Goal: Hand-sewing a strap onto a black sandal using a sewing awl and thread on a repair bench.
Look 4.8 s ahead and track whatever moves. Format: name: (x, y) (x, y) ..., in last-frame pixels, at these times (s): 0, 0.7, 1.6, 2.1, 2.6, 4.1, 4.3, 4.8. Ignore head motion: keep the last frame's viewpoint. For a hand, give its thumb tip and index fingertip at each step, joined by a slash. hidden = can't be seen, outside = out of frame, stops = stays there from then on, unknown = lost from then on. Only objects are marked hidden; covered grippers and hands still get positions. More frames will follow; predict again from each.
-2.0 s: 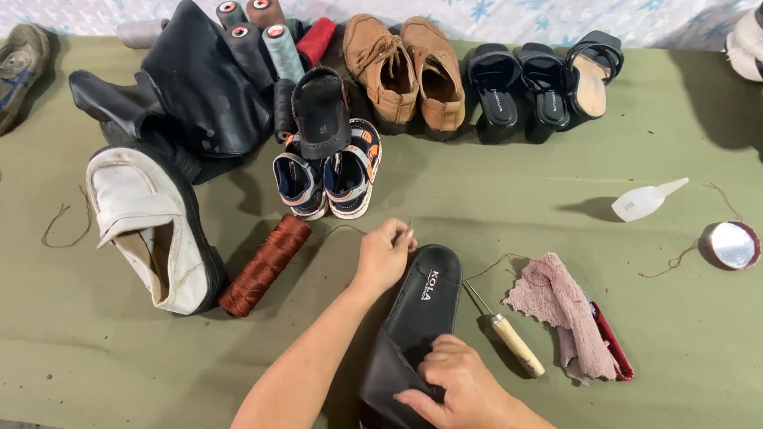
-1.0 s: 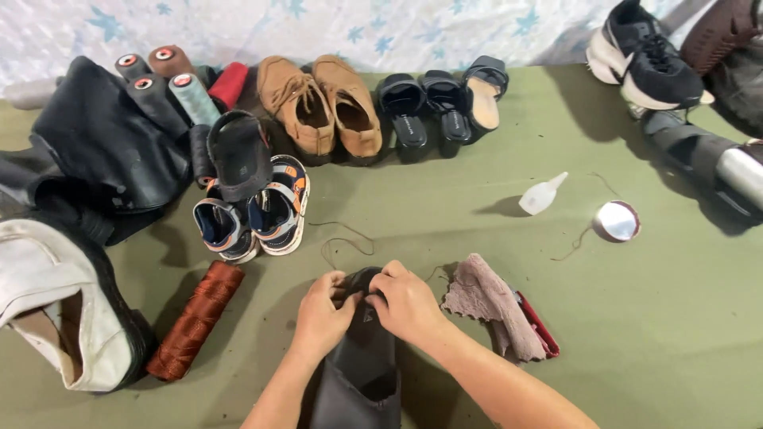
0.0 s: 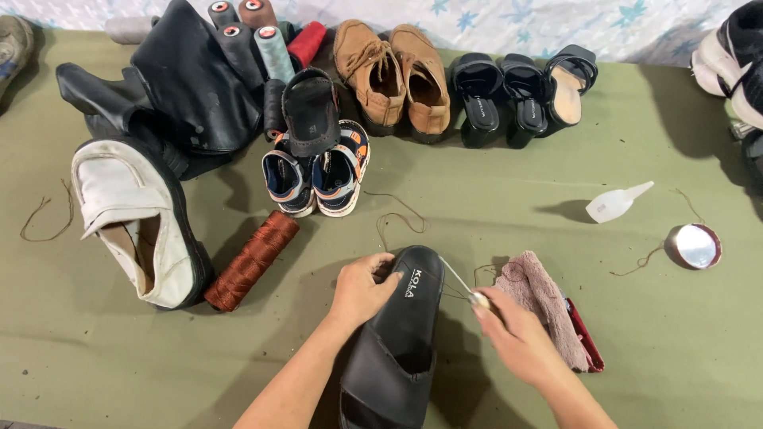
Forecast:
sewing awl with wooden handle: (480, 302) (447, 288) (438, 285) (425, 283) (431, 287) (446, 289) (444, 291) (441, 296)
brown sewing thread: (391, 224) (391, 224) (391, 224) (391, 224) (386, 228) (405, 241) (387, 249) (391, 248)
left hand: (399, 275)/(395, 261) (399, 273)/(395, 262) (397, 273)/(395, 262) (396, 274)/(398, 264) (385, 270)/(394, 261) (384, 260)/(383, 269) (349, 249)/(344, 261) (414, 278)/(404, 265)
right hand: (478, 308)/(470, 304) (446, 298)/(446, 280) (439, 297)/(430, 275) (427, 291)/(421, 273) (431, 296)/(426, 275) (448, 294)/(436, 283) (445, 294)/(432, 286) (441, 300)/(430, 288)

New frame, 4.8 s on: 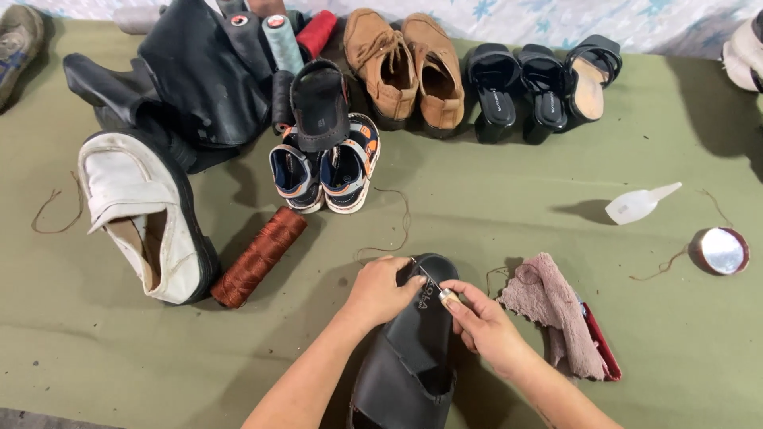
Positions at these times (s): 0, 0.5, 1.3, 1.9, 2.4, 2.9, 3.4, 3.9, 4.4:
sewing awl with wooden handle: (449, 297) (448, 312) (451, 318) (451, 320) (468, 332) (464, 322) (463, 318) (464, 316) (490, 281)
brown sewing thread: (398, 247) (397, 247) (397, 247) (397, 247) (397, 247) (428, 272) (430, 269) (431, 277) (431, 255)
left hand: (422, 277)/(412, 264) (416, 281)/(404, 276) (419, 283)/(408, 275) (419, 284)/(410, 275) (419, 282)/(406, 265) (425, 272)/(428, 272) (426, 267)/(430, 263) (430, 277)/(428, 282) (425, 259)/(438, 256)
right hand: (450, 301)/(439, 287) (454, 315)/(442, 301) (448, 317)/(441, 308) (451, 327)/(443, 308) (473, 348)/(463, 318) (466, 336)/(460, 304) (463, 333)/(459, 301) (467, 330)/(460, 300) (490, 295)/(488, 268)

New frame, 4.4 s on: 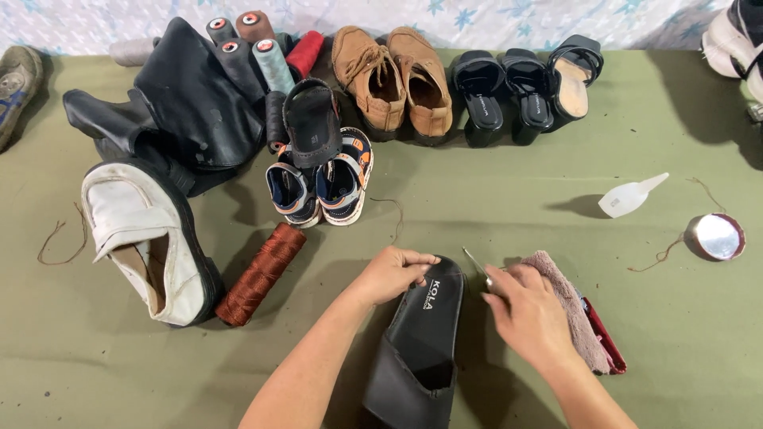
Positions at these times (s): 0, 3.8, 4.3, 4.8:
sewing awl with wooden handle: (491, 284) (483, 300) stops
brown sewing thread: (432, 261) (435, 288) (436, 290) (447, 333)
right hand: (492, 297)/(489, 270) (453, 332)/(447, 340) (451, 330)/(446, 339) (456, 338)/(454, 323)

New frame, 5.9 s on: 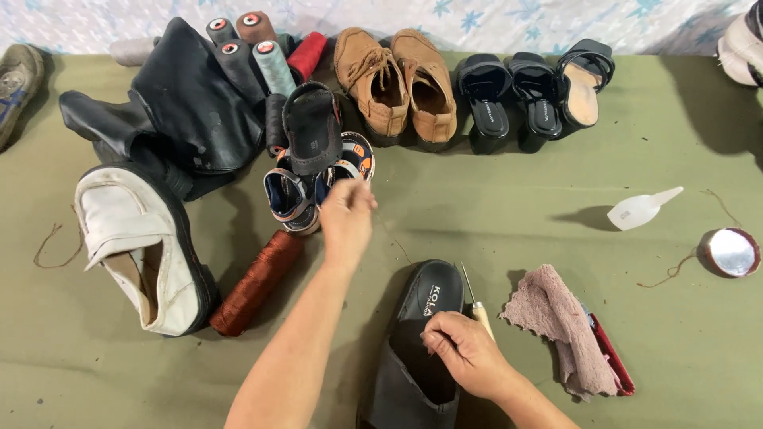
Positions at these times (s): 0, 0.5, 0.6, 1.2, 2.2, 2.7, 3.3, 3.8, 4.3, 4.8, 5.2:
sewing awl with wooden handle: (479, 313) (479, 313) (479, 313) (479, 313) (479, 313) (496, 314) (511, 319) (561, 320) (466, 311) stops
brown sewing thread: (405, 256) (437, 273) (437, 275) (440, 272) (413, 252) stops
left hand: (366, 191)/(371, 188) (406, 262)/(402, 265) (407, 271)/(403, 282) (419, 255)/(423, 262) unknown
right hand: (428, 332)/(433, 348) (467, 270)/(465, 278) (469, 262)/(466, 271) (468, 258)/(460, 273) (514, 344)/(509, 339) (488, 343)/(494, 328) (512, 337)/(512, 296) (569, 322)/(547, 292) (469, 324)/(464, 294) stops

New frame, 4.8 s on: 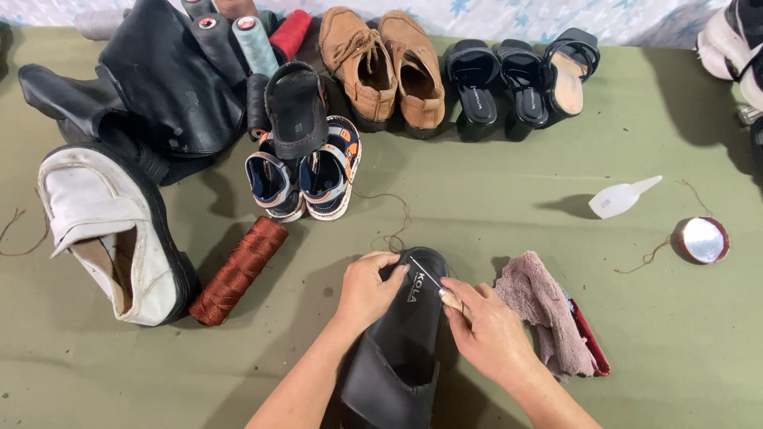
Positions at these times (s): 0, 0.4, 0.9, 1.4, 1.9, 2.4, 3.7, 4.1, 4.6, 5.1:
sewing awl with wooden handle: (449, 298) (447, 297) (439, 289) (431, 287) (431, 286) (431, 285) (437, 291) (436, 307) (470, 320) (551, 321)
brown sewing thread: (396, 238) (396, 238) (396, 238) (396, 238) (396, 238) (404, 233) (395, 239) (394, 242) (422, 274) (463, 288)
left hand: (404, 268)/(403, 261) (404, 268)/(403, 259) (403, 267)/(405, 262) (402, 269)/(402, 267) (398, 269)/(403, 264) (409, 234)/(405, 241) (403, 271)/(398, 266) (398, 272)/(394, 266) (400, 278)/(391, 258) (401, 277)/(395, 265)
right hand: (450, 310)/(443, 282) (449, 308)/(443, 281) (445, 302)/(433, 279) (433, 297)/(426, 275) (433, 295)/(425, 273) (433, 297)/(424, 272) (441, 296)/(429, 280) (446, 320)/(429, 307) (470, 325)/(459, 299) (575, 335)/(559, 321)

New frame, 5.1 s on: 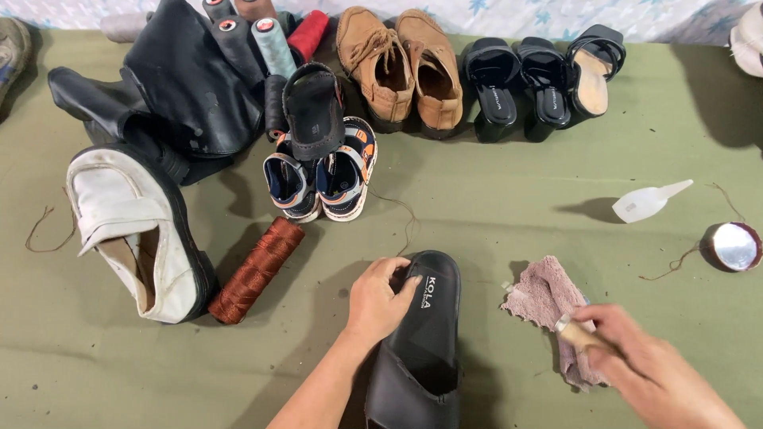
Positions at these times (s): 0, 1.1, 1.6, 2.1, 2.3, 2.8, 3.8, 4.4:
sewing awl with wooden handle: (570, 329) (472, 231) (465, 224) (462, 222) (459, 225) (449, 230) (453, 232) (459, 227)
brown sewing thread: (477, 292) (414, 237) (414, 237) (414, 237) (414, 237) (414, 237) (417, 239) (420, 240)
left hand: (415, 279)/(408, 267) (414, 277)/(407, 264) (412, 277)/(407, 264) (412, 276)/(407, 264) (412, 276)/(408, 263) (410, 278)/(410, 262) (418, 261)/(420, 267) (421, 265)/(416, 270)
right hand: (594, 343)/(578, 328) (505, 212)/(497, 209) (506, 185)/(485, 193) (500, 184)/(486, 187) (496, 184)/(481, 189) (473, 187)/(460, 195) (473, 178)/(464, 183) (488, 177)/(479, 179)

